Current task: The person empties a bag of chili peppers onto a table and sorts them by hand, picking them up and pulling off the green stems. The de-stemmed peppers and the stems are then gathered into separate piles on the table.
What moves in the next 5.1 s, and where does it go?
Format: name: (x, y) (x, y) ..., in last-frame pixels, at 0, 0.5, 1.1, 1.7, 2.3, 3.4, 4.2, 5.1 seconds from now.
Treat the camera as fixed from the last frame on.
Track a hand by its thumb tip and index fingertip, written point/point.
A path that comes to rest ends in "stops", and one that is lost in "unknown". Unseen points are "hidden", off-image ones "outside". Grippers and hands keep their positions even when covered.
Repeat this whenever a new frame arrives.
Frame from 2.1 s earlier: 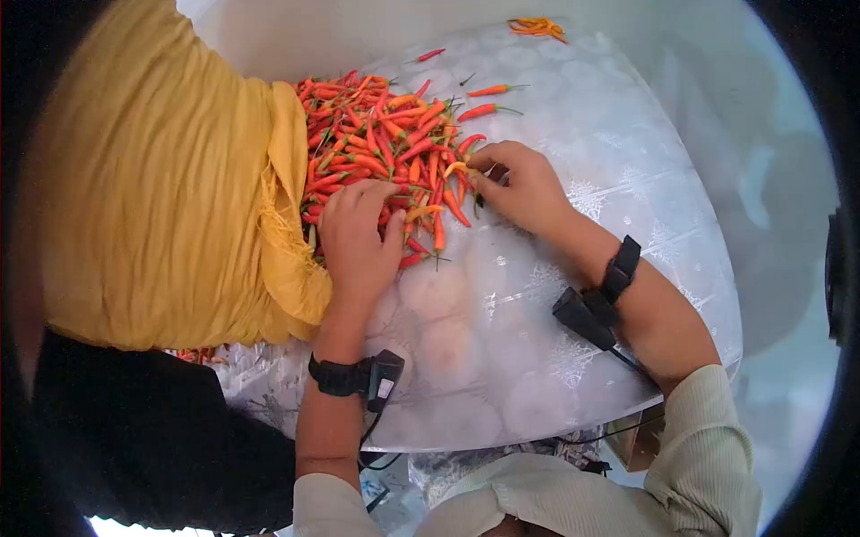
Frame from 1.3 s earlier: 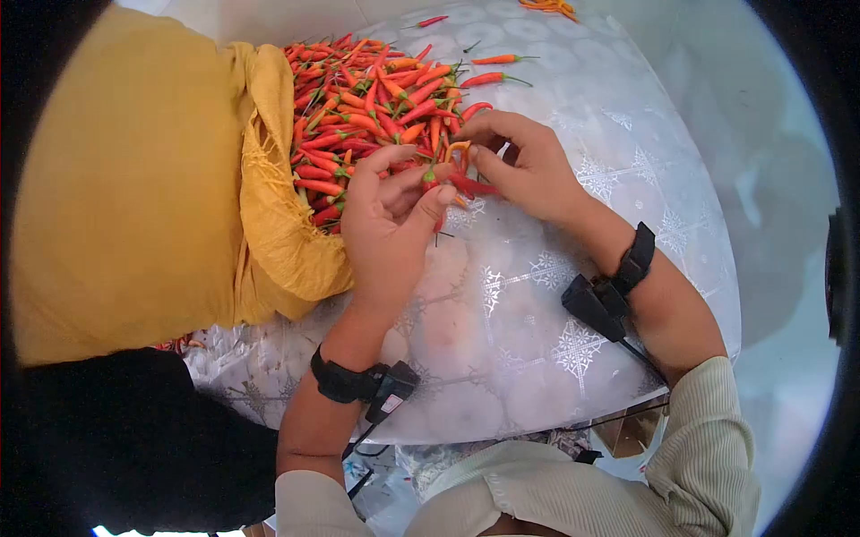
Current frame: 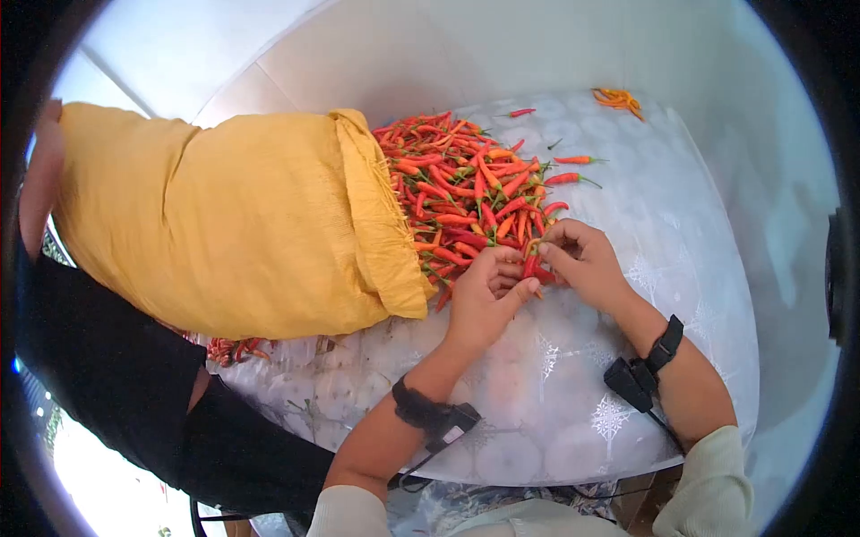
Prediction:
red chili pepper: (529, 266) (535, 264) (535, 268) (537, 267) (537, 267) (538, 256) stops
left hand: (534, 282)/(519, 254) (531, 282)/(526, 271) (534, 290)/(525, 275) (535, 290)/(525, 277) (536, 289)/(526, 278) (532, 285)/(527, 276) (523, 270)/(522, 267) (526, 278)/(524, 278)
right hand: (542, 247)/(544, 247) (549, 235)/(547, 239) (546, 244)/(546, 245) (544, 244)/(545, 244) (546, 243)/(545, 244) (560, 223)/(554, 230) stops

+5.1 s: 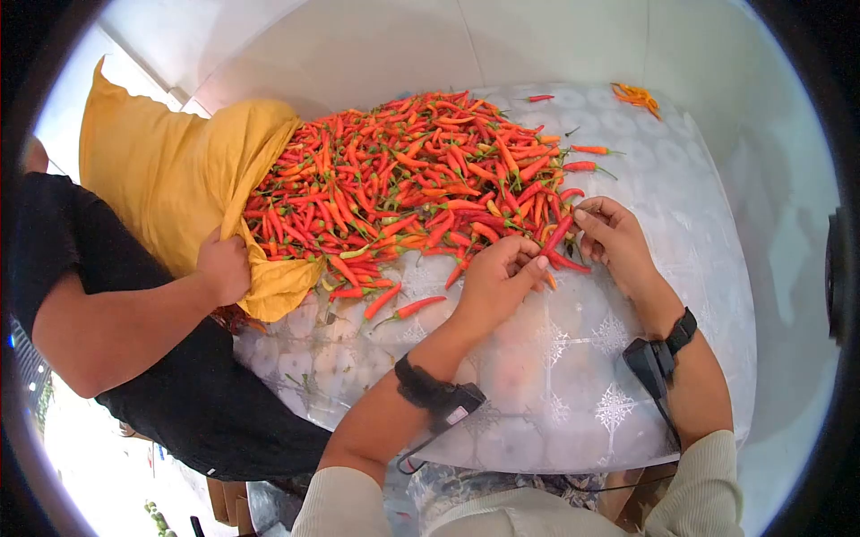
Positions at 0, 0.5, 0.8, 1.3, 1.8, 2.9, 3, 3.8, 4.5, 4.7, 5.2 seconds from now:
red chili pepper: (558, 234) (558, 236) (557, 236) (556, 235) (559, 233) (576, 234) (575, 235) (572, 237) stops
orange-red chili pepper: (485, 231) (485, 231) (485, 231) (485, 231) (485, 231) (485, 231) (485, 231) (477, 230) (485, 250) stops
left hand: (544, 260)/(540, 261) (545, 261)/(542, 262) (544, 263)/(541, 264) (545, 261)/(542, 264) (544, 258)/(543, 265) (443, 237)/(429, 228) (444, 238)/(429, 232) (472, 231)/(468, 219) (492, 240)/(488, 220) (463, 213)/(453, 203) (457, 212)/(459, 203)

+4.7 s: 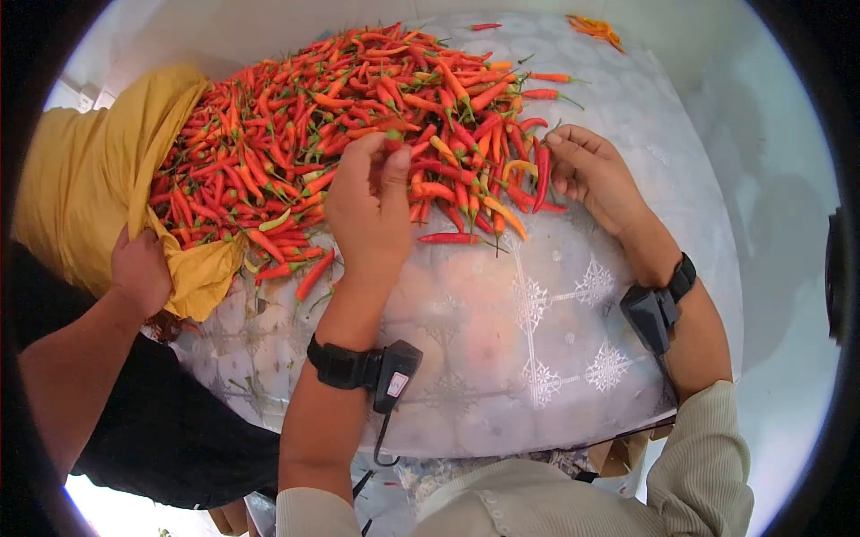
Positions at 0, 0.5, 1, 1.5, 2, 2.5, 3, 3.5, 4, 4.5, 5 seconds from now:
red chili pepper: (542, 175) (541, 175) (545, 177) (545, 176) (546, 177) (544, 175) (544, 176) (544, 177) (541, 178) (527, 172) (523, 174)
dark red chili pepper: (391, 148) (398, 156) (408, 153) (407, 154) (412, 186) (429, 186) (423, 172) (413, 172) (415, 178) stops
left hand: (404, 151)/(389, 141) (395, 152)/(396, 141) (409, 161)/(402, 138) (405, 154)/(419, 158) (444, 167)/(437, 183) (448, 193)/(434, 186) (447, 165)/(439, 185) (431, 158)/(439, 162) (438, 167)/(437, 171) (424, 152)/(440, 171) (444, 170)/(433, 179)

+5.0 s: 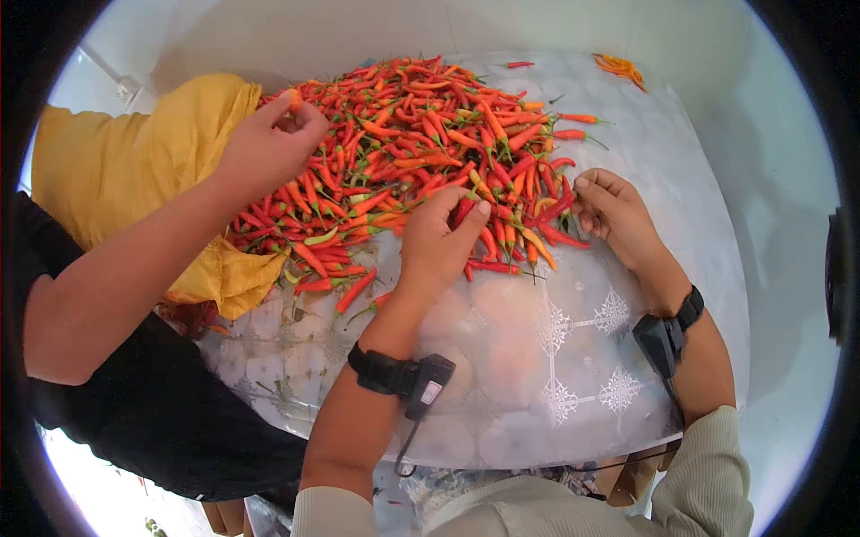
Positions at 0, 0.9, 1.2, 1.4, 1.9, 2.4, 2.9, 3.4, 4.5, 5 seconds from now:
red chili pepper: (552, 211) (563, 216) (553, 213) (559, 218) (576, 223) (576, 223) (576, 221) (576, 222) (583, 217) (585, 215)
dark red chili pepper: (460, 212) (461, 214) (460, 213) (456, 209) hidden hidden hidden hidden (452, 214) (438, 211)
left hand: (484, 204)/(474, 211) (487, 207)/(478, 211) (485, 204)/(478, 212) (481, 196)/(475, 213) (466, 184)/(481, 207) (467, 186)/(480, 210) (467, 184)/(480, 209) (467, 186)/(479, 210) (479, 200)/(471, 204) (457, 197)/(453, 184)
right hand: (580, 178)/(573, 191) (584, 177)/(577, 191) (583, 176)/(575, 189) (582, 177)/(574, 193) (584, 172)/(576, 195) (583, 174)/(575, 191) (583, 173)/(578, 195) (585, 171)/(579, 193) (595, 173)/(587, 186) (596, 168)/(588, 183)

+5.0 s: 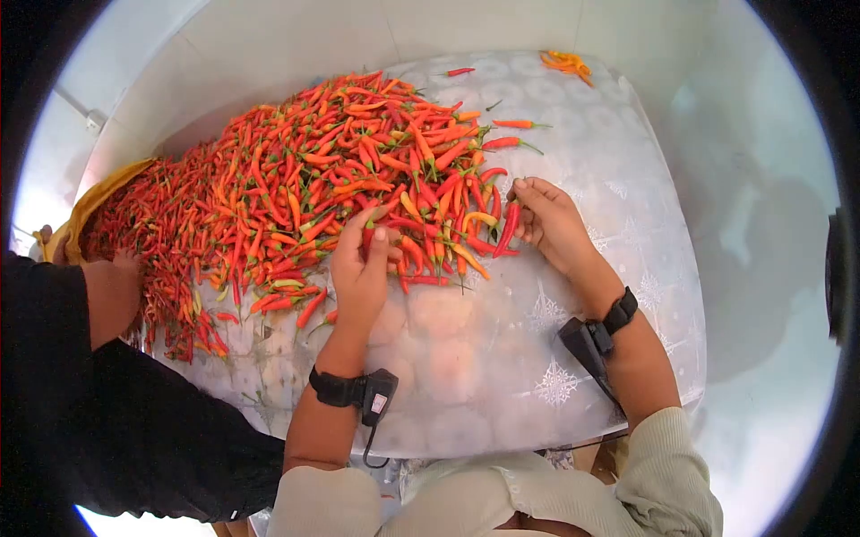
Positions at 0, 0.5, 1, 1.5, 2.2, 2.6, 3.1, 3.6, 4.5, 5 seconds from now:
red chili pepper: (508, 228) (509, 237) (515, 236) (516, 241) (510, 243) (510, 243) (507, 239) (459, 284) (406, 242) (416, 241)
dark red chili pepper: (368, 239) (397, 252) (418, 253) (421, 258) (416, 258) (421, 259) (425, 262) (437, 272) (397, 251) (402, 240)
left hand: (383, 226)/(382, 212) (414, 237)/(412, 229) (430, 244)/(424, 245) (431, 254)/(426, 241) (427, 254)/(414, 231) (436, 255)/(429, 239) (439, 256)/(433, 238) (429, 245)/(438, 234) (387, 225)/(406, 211) (419, 240)/(421, 222)
right hand: (518, 182)/(511, 197) (515, 190)/(510, 203) (522, 188)/(516, 204) (523, 193)/(517, 209) (518, 194)/(513, 212) (517, 194)/(513, 210) (519, 194)/(509, 207) (462, 244)/(465, 249) (478, 255)/(488, 241) (480, 239)/(482, 228)

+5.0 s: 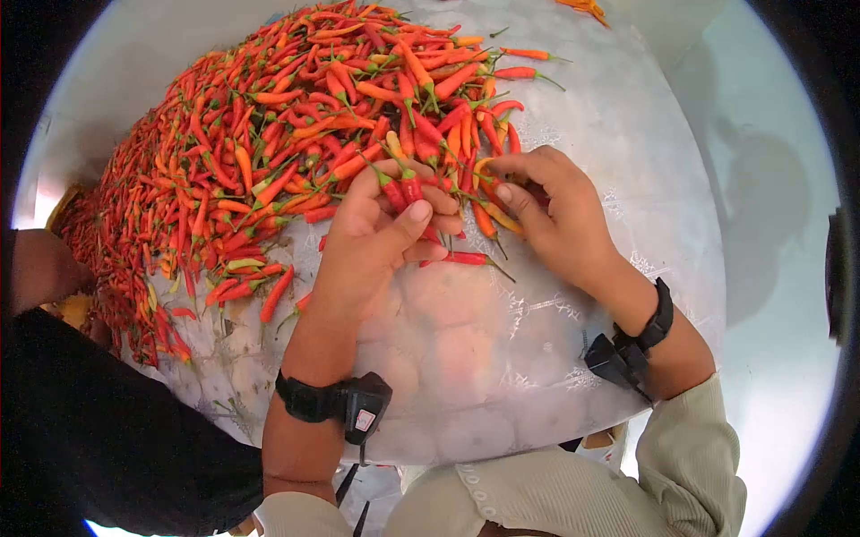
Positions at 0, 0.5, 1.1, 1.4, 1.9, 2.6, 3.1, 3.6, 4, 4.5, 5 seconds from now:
red chili pepper: (415, 196) (445, 210) (454, 229) (392, 191) (394, 195) (430, 223) (368, 191) (382, 195) stops
dark red chili pepper: (395, 196) (423, 205) (434, 212) (377, 198) (380, 203) (417, 233) (359, 204) (370, 215) stops
long red chili pepper: (517, 184) (493, 196) (479, 246) (419, 203) (421, 205) (447, 218) (380, 181) (398, 186) (401, 187) (403, 192) (404, 195)
yellow-orange chili pepper: (503, 217) (503, 217) (504, 216) (504, 216) (505, 214) (467, 223) (404, 185) (425, 194) (425, 193) (432, 188) (432, 190)
left hand: (422, 195)/(420, 170) (450, 202)/(454, 188) (461, 211)/(461, 193) (407, 188)/(413, 172) (405, 187)/(418, 174) (464, 233)/(458, 202) (396, 186)/(403, 169) (415, 196)/(416, 175) (419, 198)/(408, 177) (425, 202)/(408, 179) (429, 205)/(414, 181)
right hand: (504, 193)/(504, 178) (497, 191)/(485, 181) (481, 222)/(489, 210) (490, 216)/(497, 201) (496, 193)/(497, 182) (491, 202)/(491, 173) (491, 240)/(462, 212) (485, 240)/(474, 210) stops

